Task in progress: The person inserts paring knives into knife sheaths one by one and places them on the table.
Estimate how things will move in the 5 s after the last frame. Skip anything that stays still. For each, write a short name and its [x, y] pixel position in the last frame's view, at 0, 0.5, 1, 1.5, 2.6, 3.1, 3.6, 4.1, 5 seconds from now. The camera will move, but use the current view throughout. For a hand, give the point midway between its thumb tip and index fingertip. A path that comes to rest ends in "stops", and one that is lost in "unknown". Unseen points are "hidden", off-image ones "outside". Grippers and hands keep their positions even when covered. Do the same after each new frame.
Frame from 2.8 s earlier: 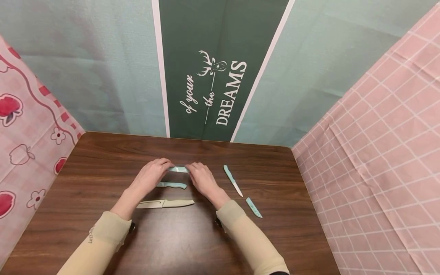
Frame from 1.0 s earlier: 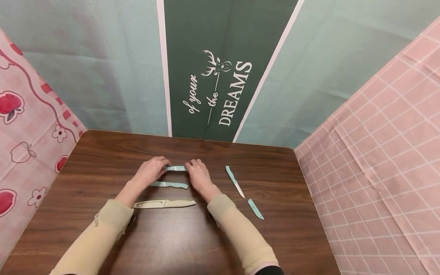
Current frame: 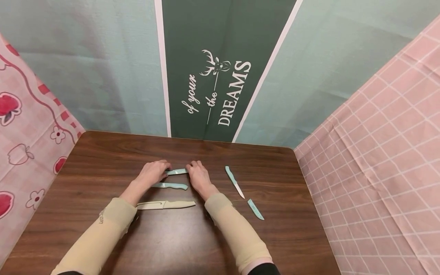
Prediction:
left hand: [171, 174] [171, 174] [171, 174] [176, 171] [210, 186] [227, 186] [237, 182] [241, 183] [230, 185]
right hand: [192, 170] [192, 170] [191, 171] [198, 171] [241, 185] [255, 207] [256, 210] stops

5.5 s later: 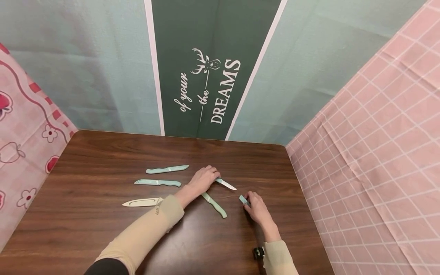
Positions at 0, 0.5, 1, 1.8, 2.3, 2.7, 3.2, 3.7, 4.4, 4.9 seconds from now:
light blue paring knife: [221, 181] [215, 177] [216, 173] [217, 170] [218, 170] [219, 171] stops
light blue knife sheath: [247, 203] [248, 197] [248, 189] [244, 182] [242, 181] [243, 181] [243, 183] [241, 184] [239, 183] [237, 184]
left hand: [222, 179] [217, 176] [217, 173] [217, 170] [219, 170] [220, 171] [221, 172] stops
right hand: [250, 204] [251, 197] [250, 189] [246, 182] [245, 181] [244, 182] [245, 184] [244, 185] [242, 185] [240, 184]

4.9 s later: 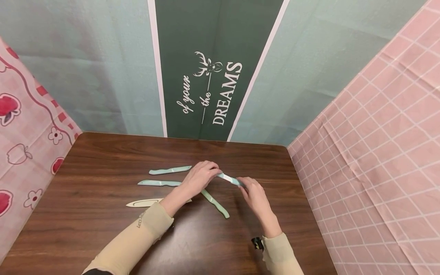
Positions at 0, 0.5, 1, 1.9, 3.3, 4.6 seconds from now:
light blue paring knife: [222, 175] [223, 176] [224, 177] [224, 179] [222, 186] [222, 187]
light blue knife sheath: [239, 184] [239, 183] [237, 184] [235, 184] [233, 193] [232, 195]
left hand: [223, 175] [224, 176] [226, 177] [226, 179] [225, 185] [224, 186]
right hand: [242, 185] [240, 184] [239, 184] [238, 185] [236, 195] [235, 196]

